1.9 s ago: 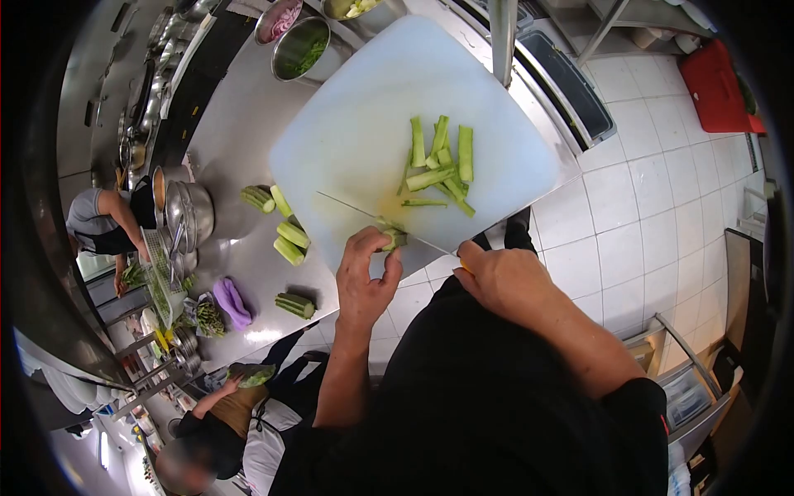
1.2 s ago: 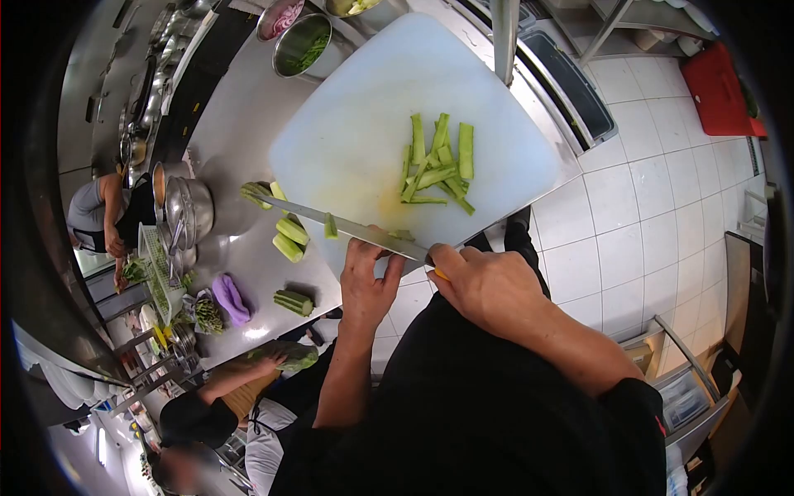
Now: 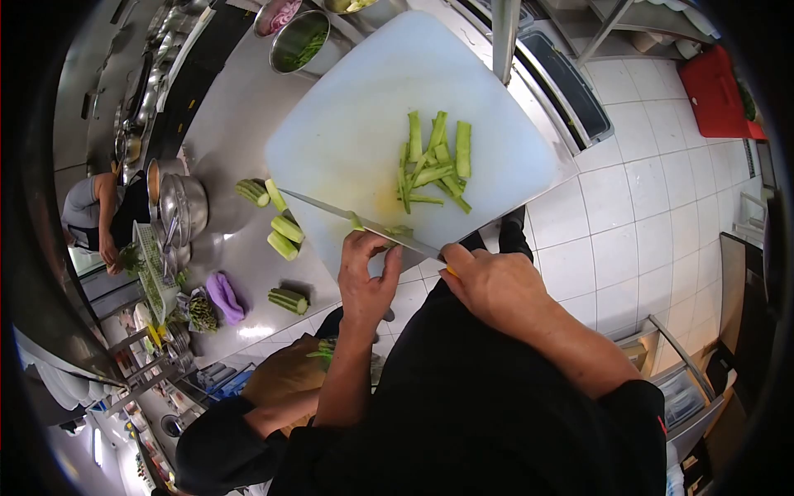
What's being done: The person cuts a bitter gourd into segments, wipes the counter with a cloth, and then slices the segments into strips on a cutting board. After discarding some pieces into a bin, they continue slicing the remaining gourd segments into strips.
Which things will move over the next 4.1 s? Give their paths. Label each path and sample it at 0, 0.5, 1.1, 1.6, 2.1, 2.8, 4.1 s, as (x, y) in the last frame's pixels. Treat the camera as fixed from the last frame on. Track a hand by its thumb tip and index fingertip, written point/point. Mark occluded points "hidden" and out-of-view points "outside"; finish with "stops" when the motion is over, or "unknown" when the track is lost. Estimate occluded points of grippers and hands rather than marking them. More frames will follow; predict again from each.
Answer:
chef's knife with yellow handle: (391, 236) (408, 221) (400, 236) (407, 227) (382, 240) (406, 225) (447, 222)
left hand: (395, 250)/(383, 234) (396, 252)/(384, 239) (395, 247)/(385, 237) (403, 250)/(390, 238) (399, 251)/(393, 242) (403, 252)/(391, 240) (365, 273)/(357, 253)
right hand: (448, 272)/(463, 266) (464, 263)/(477, 248) (462, 274)/(475, 264) (466, 270)/(480, 253) (451, 279)/(463, 263) (466, 272)/(479, 254) (491, 257)/(513, 253)

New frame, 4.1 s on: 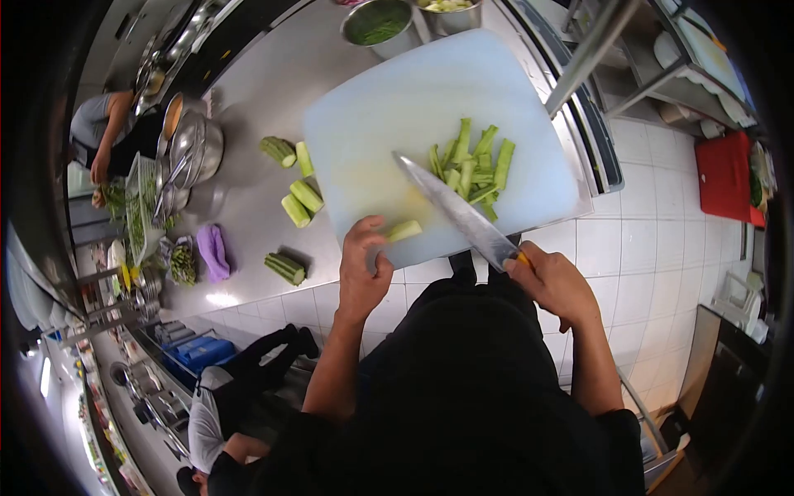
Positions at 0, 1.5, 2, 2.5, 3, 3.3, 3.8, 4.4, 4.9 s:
chef's knife with yellow handle: (474, 224) (580, 228) (523, 218) (634, 240) (617, 177) (613, 207) (536, 213) (544, 159) (492, 182)
green gourd segment: (402, 231) (348, 194) stops
green gourd segment: (285, 268) (285, 268) (285, 268) (285, 268) (285, 268) (285, 268) (282, 257) (414, 193) (428, 206)
bunch of green gourd peel strips: (471, 171) (471, 162) (452, 144) (614, 129) (591, 176) hidden hidden hidden hidden
left hand: (379, 256)/(381, 233) (473, 186)/(425, 137) (489, 156)/(463, 131) (673, 189)/(688, 150) (660, 123)/(637, 93) (524, 222)/(515, 191) (283, 250)/(258, 257) (418, 215)/(406, 177) (431, 227)/(413, 203)
right hand: (509, 265)/(525, 267) (609, 269)/(606, 286) (536, 241)/(547, 245) (629, 286)/(632, 266) (627, 207)/(626, 188) (624, 239)/(621, 223) (582, 277)/(580, 246) (548, 228)/(563, 199) (533, 253)/(540, 218)

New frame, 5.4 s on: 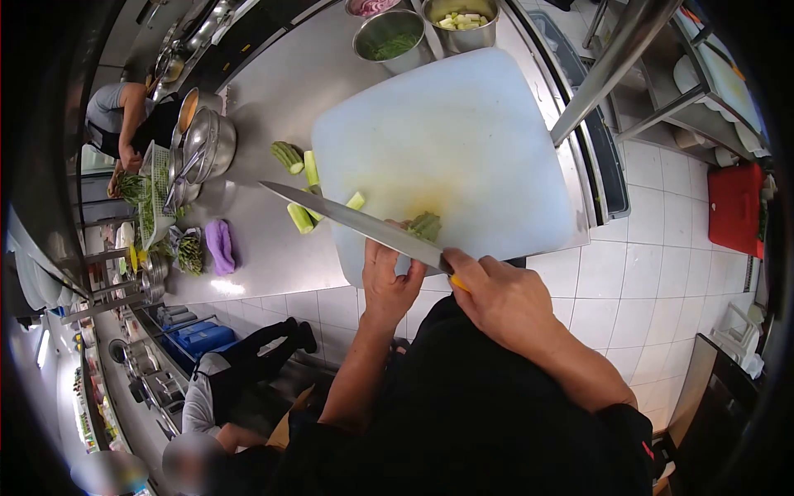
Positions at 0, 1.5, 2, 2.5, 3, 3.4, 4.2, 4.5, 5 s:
chef's knife with yellow handle: (385, 233) (375, 230) (445, 232) (391, 224) (442, 232) (413, 224) (483, 232) (398, 235) (435, 240)
right hand: (458, 285)/(454, 252) (450, 270)/(447, 245) (494, 279)/(496, 262) (453, 268)/(456, 247) (494, 274)/(498, 261) (473, 269)/(477, 246) (522, 282)/(532, 267) (464, 277)/(469, 255) (492, 285)/(497, 270)

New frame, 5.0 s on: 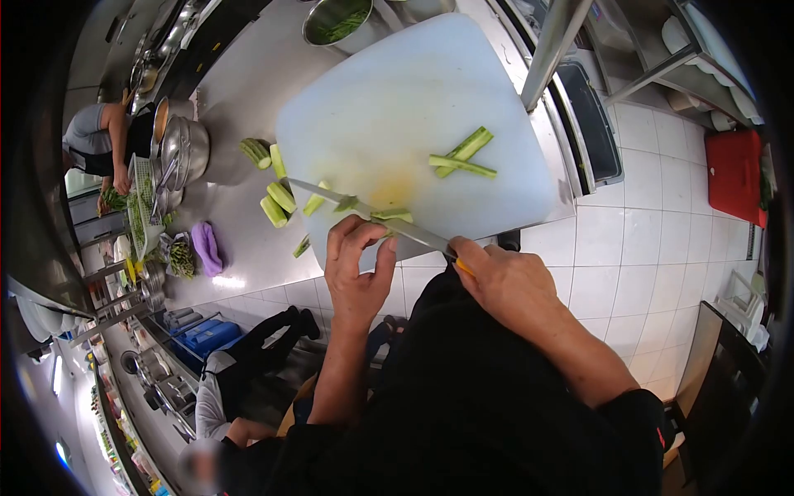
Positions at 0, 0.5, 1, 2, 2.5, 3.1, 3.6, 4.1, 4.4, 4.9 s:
chef's knife with yellow handle: (397, 224) (374, 221) (395, 228) (410, 230) (341, 246) (356, 247) (376, 233) (441, 202) (397, 221) (336, 253)
green gourd segment: (391, 219) (393, 226) (394, 224) (388, 230) (389, 233) (393, 231) (392, 230) (391, 239) stops
left hand: (389, 240)/(381, 227) (382, 247)/(384, 234) (382, 245)/(383, 233) (388, 247)/(379, 244) (381, 252)/(377, 235) (386, 257)/(385, 241) (383, 256)/(389, 247) (382, 259)/(380, 249) (388, 259)/(378, 249) (389, 259)/(372, 243)
right hand: (463, 267)/(467, 251) (453, 267)/(456, 246) (460, 272)/(461, 254) (461, 274)/(468, 263) (426, 272)/(422, 252) (440, 276)/(434, 252) (453, 270)/(452, 250) (487, 253)/(498, 238) (454, 265)/(462, 246) (419, 282)/(409, 255)

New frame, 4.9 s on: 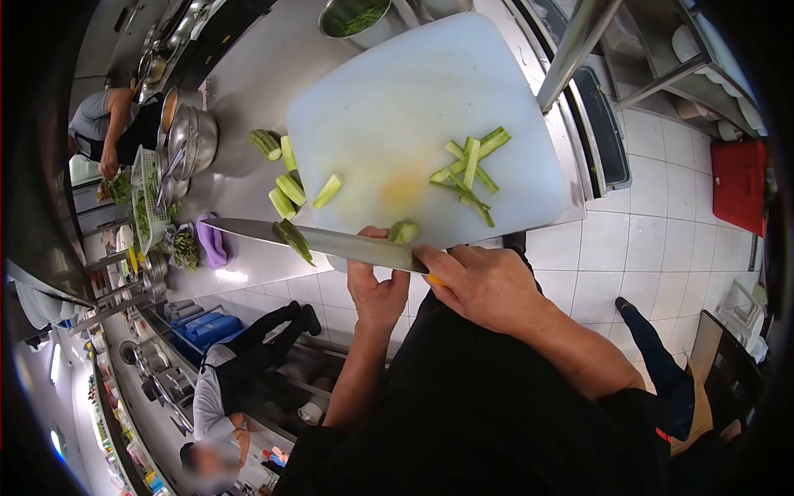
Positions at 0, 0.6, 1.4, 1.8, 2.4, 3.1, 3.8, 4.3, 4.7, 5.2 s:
chef's knife with yellow handle: (350, 247) (407, 228) (371, 238) (355, 246) (419, 235) (397, 230) (355, 244) (399, 235) (458, 239) (459, 231)
green gourd segment: (401, 233) (402, 240) (400, 234) (399, 232) (398, 237) (392, 239) (401, 235) (399, 238) (393, 237) (328, 203)
left hand: (401, 256)/(385, 238) (405, 251)/(389, 247) (397, 254)/(379, 241) (401, 252)/(383, 238) (395, 252)/(378, 239) (392, 250)/(377, 230) (403, 254)/(383, 236) (397, 251)/(376, 241) (388, 251)/(366, 243) (332, 213)/(320, 200)
right hand: (433, 278)/(424, 250) (462, 273)/(471, 261) (446, 277)/(445, 254) (436, 274)/(428, 251) (474, 278)/(482, 261) (461, 273)/(469, 252) (436, 279)/(429, 251) (463, 276)/(464, 256) (502, 288)/(519, 275) (506, 258)/(531, 277)

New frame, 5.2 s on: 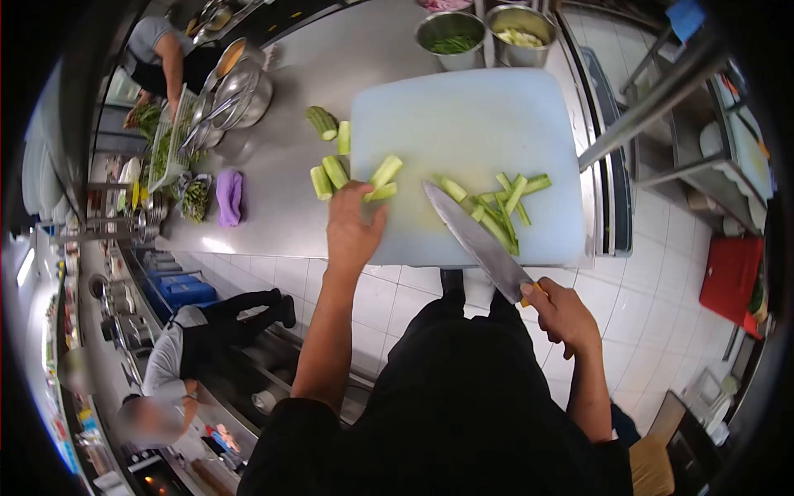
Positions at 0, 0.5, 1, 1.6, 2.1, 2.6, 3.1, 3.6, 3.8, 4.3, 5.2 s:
chef's knife with yellow handle: (488, 252) (493, 240) (513, 230) (494, 215) (479, 222) (470, 215) (458, 210) (469, 218) (477, 229) (418, 214) (472, 247)
green gourd segment: (380, 192) (348, 158) stops
tapered green gourd segment: (323, 123) (323, 123) (323, 123) (348, 144) (423, 219) (427, 199) (426, 194) (436, 220) (433, 229) stops
thin green gourd peel strip: (342, 223) (333, 224) (438, 198) hidden hidden hidden hidden hidden hidden hidden hidden
left hand: (376, 204)/(370, 188) (331, 226)/(332, 212) (342, 139)/(326, 129) (335, 149)/(336, 117) (422, 231)/(425, 193) (426, 200)/(426, 184) (431, 202)/(430, 181) (426, 240)/(419, 208) (431, 249)/(433, 228) stops
right hand: (525, 283)/(538, 307) (526, 295)/(544, 281) (540, 297)/(554, 279) (524, 274)/(539, 256) (515, 285)/(524, 265) (500, 275)/(515, 257) (483, 260)/(500, 252) (503, 282)/(516, 263) (504, 290)/(514, 274) (467, 280)/(477, 255) (496, 296)/(508, 290)

